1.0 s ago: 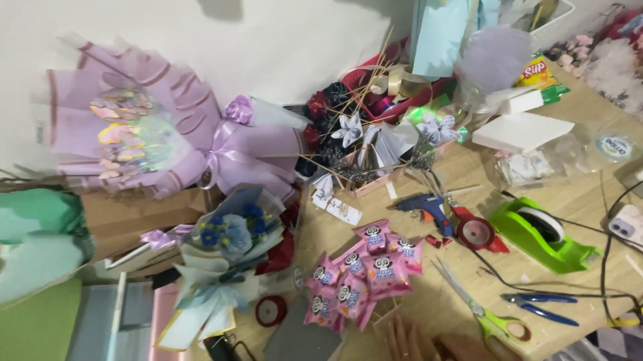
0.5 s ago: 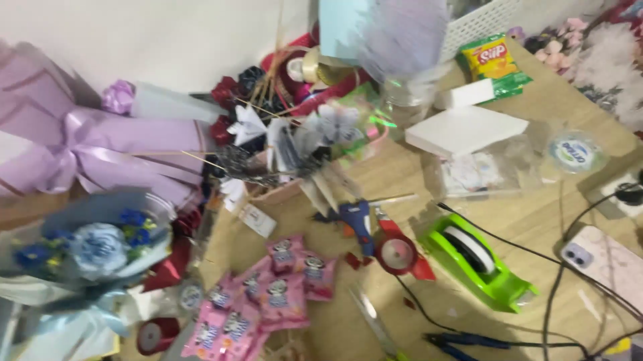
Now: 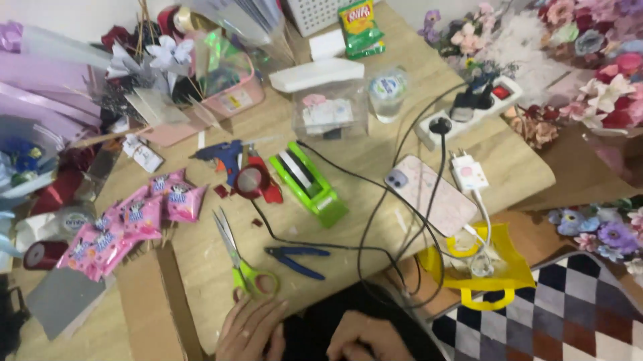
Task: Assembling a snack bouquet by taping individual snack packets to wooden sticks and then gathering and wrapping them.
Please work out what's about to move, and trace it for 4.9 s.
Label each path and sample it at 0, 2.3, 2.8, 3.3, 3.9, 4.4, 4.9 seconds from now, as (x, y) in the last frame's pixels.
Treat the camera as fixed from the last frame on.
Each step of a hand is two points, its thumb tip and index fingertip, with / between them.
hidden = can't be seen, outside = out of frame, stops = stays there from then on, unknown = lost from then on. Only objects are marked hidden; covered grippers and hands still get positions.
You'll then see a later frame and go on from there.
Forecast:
yellow tote bag: (480, 266) hidden outside outside (360, 349) (359, 336) (364, 335)
left hand: (272, 319)/(288, 304) outside outside outside outside outside outside

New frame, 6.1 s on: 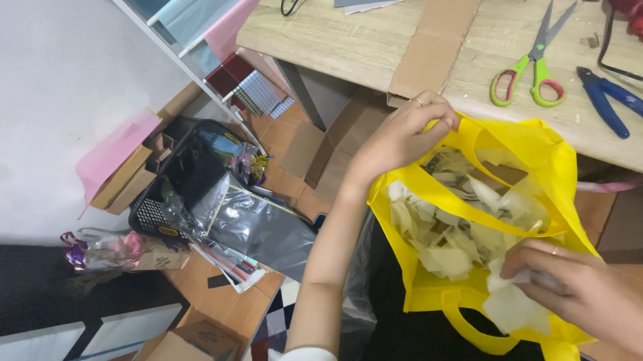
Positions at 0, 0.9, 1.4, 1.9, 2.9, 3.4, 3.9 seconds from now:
yellow tote bag: (482, 226) (477, 225) (477, 225) (477, 225) (491, 207) (503, 227) (506, 218)
folded white tissue piece: hidden hidden (535, 3) (533, 1) (501, 43) stops
bunch of white tissue pieces: (517, 296) (614, 215) (611, 36) (604, 38) (595, 59) stops
left hand: (451, 121)/(459, 135) (562, 190)/(579, 183) (533, 34)/(541, 35) (526, 26)/(540, 26) (510, 253)/(541, 190) (467, 172)/(506, 142) (489, 147)/(514, 120)
right hand: (520, 282)/(509, 279) (639, 199)/(626, 161) (609, 31)/(609, 17) (625, 43)/outside (527, 244)/(508, 219) (523, 225)/(503, 203) (478, 235)/(488, 208)

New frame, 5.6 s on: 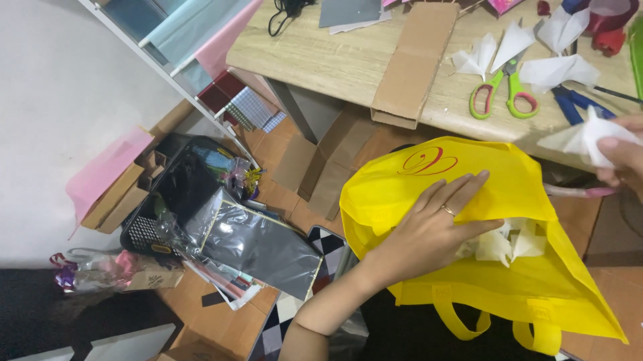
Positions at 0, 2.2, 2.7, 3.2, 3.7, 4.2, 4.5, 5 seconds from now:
yellow tote bag: (472, 236) outside outside hidden hidden hidden hidden hidden
pink snack bouquet with cardboard handle: (427, 30) (427, 30) (427, 30) (442, 37) (445, 21) (442, 69) (450, 65) (454, 62)
left hand: (450, 236)/(498, 224) (578, 274)/(608, 266) (513, 168)/(534, 156) outside outside (412, 39)/(403, 36) (371, 11)/(377, 35) (309, 1)/(323, 7)
right hand: (598, 144)/(599, 133) outside unknown

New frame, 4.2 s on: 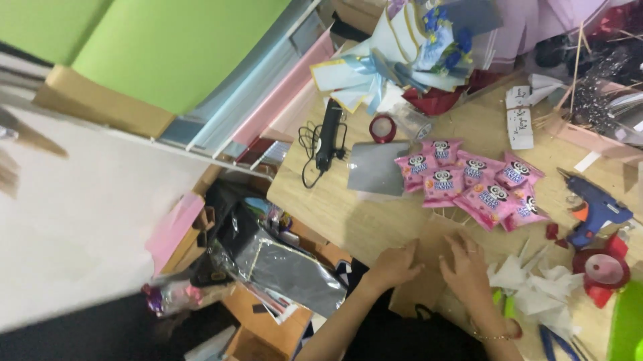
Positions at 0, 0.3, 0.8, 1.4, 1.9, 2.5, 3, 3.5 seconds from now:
pink snack bouquet with cardboard handle: (460, 206) (459, 203) (459, 203) (467, 200) (475, 199) (475, 198) (475, 195) (467, 210)
folded white tissue piece: (483, 278) (483, 278) (483, 278) (483, 278) (483, 278) (498, 278) (472, 266) (492, 261)
left hand: (423, 266)/(417, 238) (387, 267)/(393, 259) (336, 233)/(348, 221) (374, 235)/(388, 222) (431, 265)/(449, 258) (453, 262)/(470, 225) (448, 259)/(473, 226) (447, 279)/(470, 243)
right hand: (442, 258)/(446, 237) (439, 232)/(473, 213) (432, 232)/(454, 215) (437, 228)/(441, 214) (532, 352)/(534, 344) (480, 292)/(482, 299) (467, 279)/(474, 282) (479, 273)/(484, 275)

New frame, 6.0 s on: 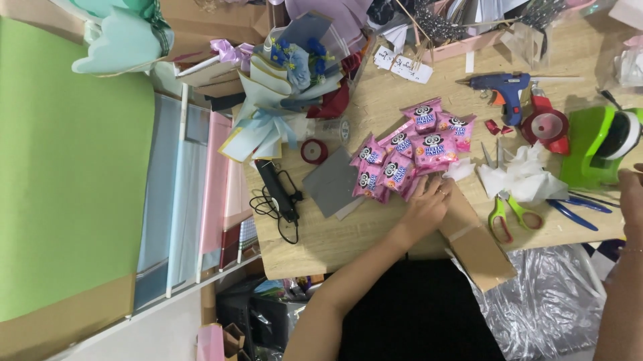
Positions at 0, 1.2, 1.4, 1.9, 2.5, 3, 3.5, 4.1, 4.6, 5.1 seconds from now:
left hand: (443, 200)/(449, 191) (442, 197)/(447, 187) (439, 199)/(447, 187) (443, 206)/(443, 193) (441, 203)/(445, 191) (441, 199)/(445, 189) (439, 200)/(445, 193) (441, 201)/(444, 185) (441, 203)/(445, 187) (437, 213)/(441, 186)

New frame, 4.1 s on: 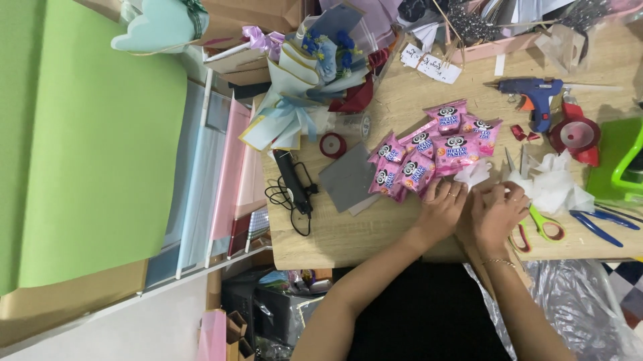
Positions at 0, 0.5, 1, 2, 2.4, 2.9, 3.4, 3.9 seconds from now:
folded white tissue piece: (519, 183) (519, 183) (515, 190) (443, 195) (437, 194) (444, 180) stops
left hand: (460, 201)/(465, 186) (460, 204)/(466, 187) (455, 214)/(461, 187) (445, 201)/(441, 199) (445, 196)/(437, 200) (446, 217)/(460, 207) (444, 219)/(458, 203) (443, 218)/(455, 198)
right hand: (477, 190)/(492, 190) (473, 191)/(475, 196) (515, 198)/(535, 185) (458, 215)/(464, 206) (446, 210)/(453, 205) (454, 202)/(462, 202) stops

